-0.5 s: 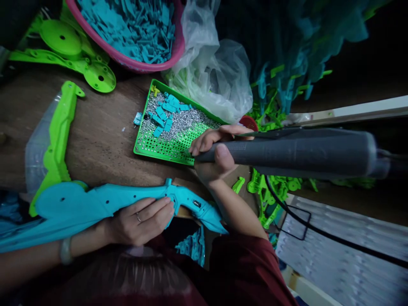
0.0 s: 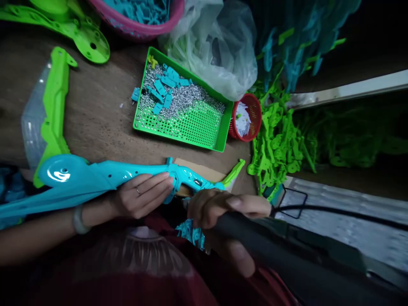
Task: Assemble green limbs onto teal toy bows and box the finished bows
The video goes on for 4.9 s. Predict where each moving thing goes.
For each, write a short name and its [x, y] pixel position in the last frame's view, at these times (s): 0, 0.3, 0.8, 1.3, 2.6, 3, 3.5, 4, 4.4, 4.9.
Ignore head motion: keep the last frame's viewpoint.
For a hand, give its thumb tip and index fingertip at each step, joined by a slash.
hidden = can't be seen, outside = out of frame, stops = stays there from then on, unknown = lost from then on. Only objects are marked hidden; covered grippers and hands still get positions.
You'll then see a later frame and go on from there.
teal toy bow with green limbs: [156, 173] [154, 172] [158, 174] [158, 174] [162, 183] [147, 168] [158, 166] [147, 165] [160, 179] [145, 187]
grey electric screwdriver: [303, 259] [320, 178] [340, 86] [304, 71] hidden [309, 82] [310, 88] [312, 87] [313, 87] [345, 81]
small teal cover piece: hidden hidden hidden [179, 68] [202, 174] [204, 175] hidden hidden hidden hidden
left hand: [160, 198]/[173, 189] [161, 200]/[172, 190] [182, 113]/[184, 112] [187, 76]/[164, 75] [203, 168]/[199, 170] [203, 169]/[200, 171] [195, 187]/[204, 180] [193, 183]/[190, 177] [205, 203]/[219, 192] [200, 205]/[208, 200]

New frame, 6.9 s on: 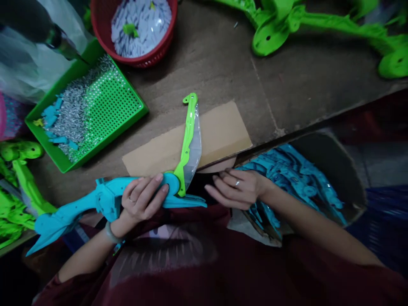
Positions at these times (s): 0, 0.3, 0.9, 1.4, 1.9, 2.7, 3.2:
grey electric screwdriver: [25, 21] [25, 21] [25, 21] hidden outside hidden hidden
left hand: [160, 191]/[169, 189] [161, 194]/[172, 187] [158, 196]/[166, 188] [161, 197]/[162, 187] [155, 197]/[159, 182] [160, 197]/[165, 186] [154, 199]/[163, 197]
right hand: [213, 194]/[207, 191] [218, 156]/[204, 146] [178, 189]/[174, 164] outside outside unknown

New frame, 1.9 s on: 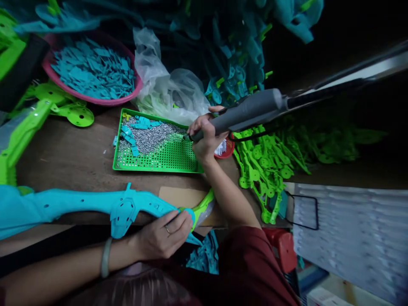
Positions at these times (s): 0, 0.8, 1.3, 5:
teal toy bow with green limbs: [124, 209] [125, 210] [125, 212] [121, 217]
grey electric screwdriver: [241, 115] [277, 136] [260, 246] hidden
left hand: [183, 237]/[192, 226] [183, 239]/[192, 231] [181, 239]/[185, 240] unknown
right hand: [212, 116]/[200, 106] [247, 137]/[233, 116] [193, 238]/[205, 212] [172, 165]/[174, 146]

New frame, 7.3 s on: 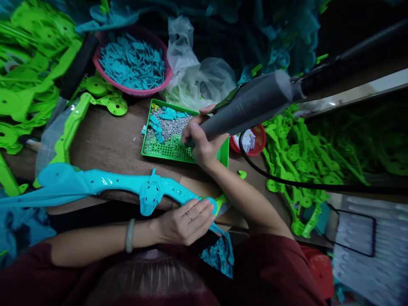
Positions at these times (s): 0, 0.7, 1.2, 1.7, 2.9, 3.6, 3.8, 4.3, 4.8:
teal toy bow with green limbs: [150, 191] [148, 192] [149, 192] [149, 193] [151, 195] [149, 194] [149, 194] [155, 197] [158, 203]
grey electric screwdriver: [242, 109] outside hidden hidden [241, 113] outside [345, 299] [370, 180] [247, 117]
left hand: [204, 228]/[214, 217] [205, 227]/[212, 222] [205, 231]/[212, 226] [205, 231]/[206, 229] [202, 230]/[206, 223] [204, 228]/[211, 225] [204, 228]/[209, 225] [210, 229]/[213, 223] [213, 224]/[211, 224]
right hand: [192, 123]/[198, 119] [278, 175]/[304, 159] unknown

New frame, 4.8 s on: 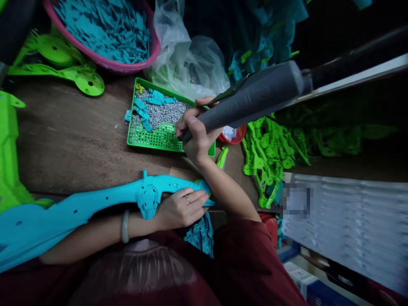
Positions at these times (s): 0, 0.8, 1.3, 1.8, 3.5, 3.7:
teal toy bow with green limbs: [147, 196] [146, 193] [146, 194] [146, 194] [150, 191] [156, 193]
grey electric screwdriver: [245, 102] outside [365, 160] [325, 176] [298, 161] [240, 90]
left hand: [204, 210]/[201, 209] [191, 203]/[199, 199] [190, 209]/[196, 202] [190, 205]/[196, 201] [191, 207]/[199, 200] [194, 208]/[203, 197]
right hand: [189, 115]/[196, 103] [255, 146]/[264, 124] unknown

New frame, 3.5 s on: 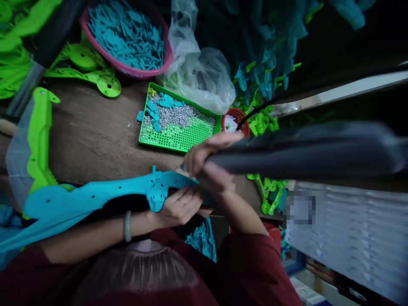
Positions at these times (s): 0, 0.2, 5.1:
teal toy bow with green limbs: [156, 188] [161, 190] [128, 193]
grey electric screwdriver: [296, 153] [246, 94] [124, 245]
left hand: [195, 205]/[203, 198] [198, 206]/[207, 195] [86, 221]/[93, 213]
right hand: [204, 149]/[211, 127] [195, 102]/[203, 92] [109, 223]/[110, 214]

